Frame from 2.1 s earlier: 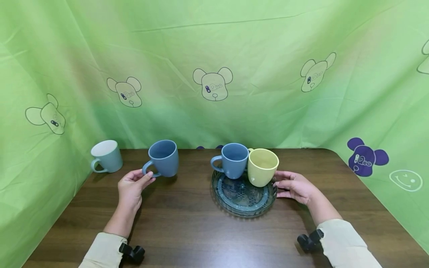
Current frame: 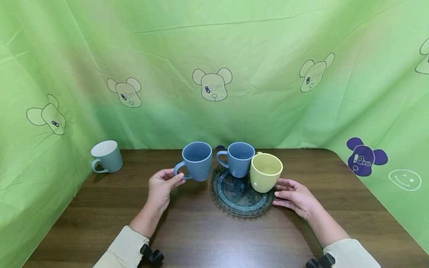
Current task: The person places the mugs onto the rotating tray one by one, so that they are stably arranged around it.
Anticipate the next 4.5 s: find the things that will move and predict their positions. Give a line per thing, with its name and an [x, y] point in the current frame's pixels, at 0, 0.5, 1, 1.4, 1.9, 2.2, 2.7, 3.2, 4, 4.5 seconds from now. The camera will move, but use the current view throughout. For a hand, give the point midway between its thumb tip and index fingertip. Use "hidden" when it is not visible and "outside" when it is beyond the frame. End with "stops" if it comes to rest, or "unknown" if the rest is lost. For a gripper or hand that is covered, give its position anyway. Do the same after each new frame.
blue mug: [198, 161] [206, 162] [212, 164] [215, 165] [219, 165] [221, 166] [222, 167] [222, 168] [228, 166] [227, 164]
yellow mug: [266, 173] [267, 174] [267, 176] [268, 177] [268, 177] [268, 177] [268, 177] [267, 180] [266, 182] [265, 184]
blue mug: [241, 159] [243, 159] [245, 159] [246, 159] [246, 159] [246, 159] [247, 159] [249, 160] [252, 160] [255, 160]
left hand: [192, 174] [201, 175] [206, 175] [208, 176] [212, 176] [215, 177] [216, 179] [217, 180] [224, 179] [225, 178]

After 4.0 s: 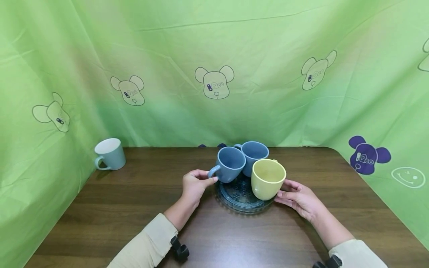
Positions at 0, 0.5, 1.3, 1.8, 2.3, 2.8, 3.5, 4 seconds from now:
blue mug: [254, 158] [257, 158] [261, 159] stops
left hand: [226, 176] [227, 175] [227, 169] [223, 165] [213, 165] [199, 167] [186, 170] [179, 171]

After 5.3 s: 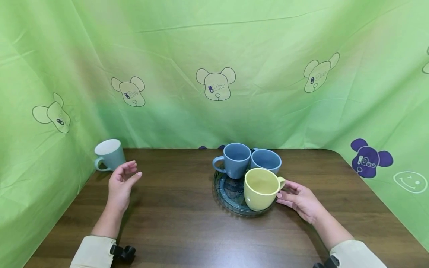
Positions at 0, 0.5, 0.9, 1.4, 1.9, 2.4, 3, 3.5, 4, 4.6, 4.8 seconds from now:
left hand: [150, 168] [137, 165] [126, 165] [119, 165] [114, 163] [112, 163] [111, 164] [112, 166] [114, 164] [115, 168] [116, 169]

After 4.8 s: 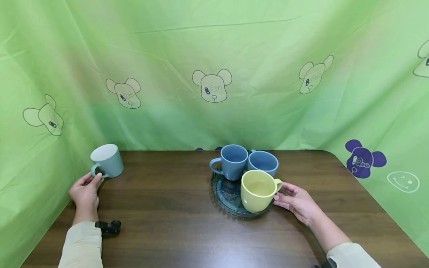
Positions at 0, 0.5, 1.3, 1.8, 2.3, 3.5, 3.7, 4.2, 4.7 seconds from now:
blue mug: [233, 162] [233, 162] [233, 162] [233, 162] [233, 162] [236, 161] [237, 161] [241, 160] [241, 159]
teal mug with white interior: [108, 161] [111, 163] [115, 162] [117, 160] [121, 158] [135, 156] [139, 156] [153, 159] [166, 160]
yellow mug: [258, 191] [258, 191] [258, 191] [258, 191] [258, 191] [254, 191] [253, 191] [249, 191] [248, 191]
left hand: [111, 172] [113, 174] [115, 174] [117, 173] [120, 171] [133, 168] [136, 169] [149, 171] [160, 171]

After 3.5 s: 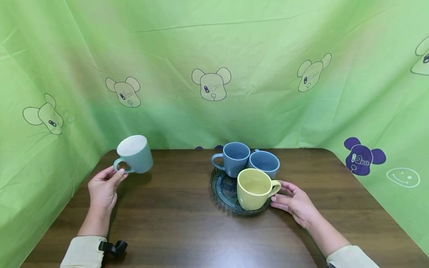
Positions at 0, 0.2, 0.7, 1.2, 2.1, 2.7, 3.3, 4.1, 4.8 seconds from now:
blue mug: [236, 159] [237, 159] [240, 158] [241, 157] [241, 157] [241, 157] [243, 157] [246, 156] [248, 156]
teal mug with white interior: [135, 154] [139, 154] [153, 157] [166, 158] [180, 161] [193, 161] [199, 161] [211, 160] [223, 161]
yellow mug: [254, 189] [253, 189] [249, 189] [248, 189] [249, 189] [248, 189] [246, 189] [243, 189] [242, 188]
blue mug: [264, 165] [265, 166] [267, 168] [267, 169] [267, 169] [267, 169] [268, 171] [268, 174] [268, 175]
left hand: [133, 167] [136, 167] [149, 169] [160, 169] [175, 171] [185, 169] [194, 169] [207, 169] [221, 175]

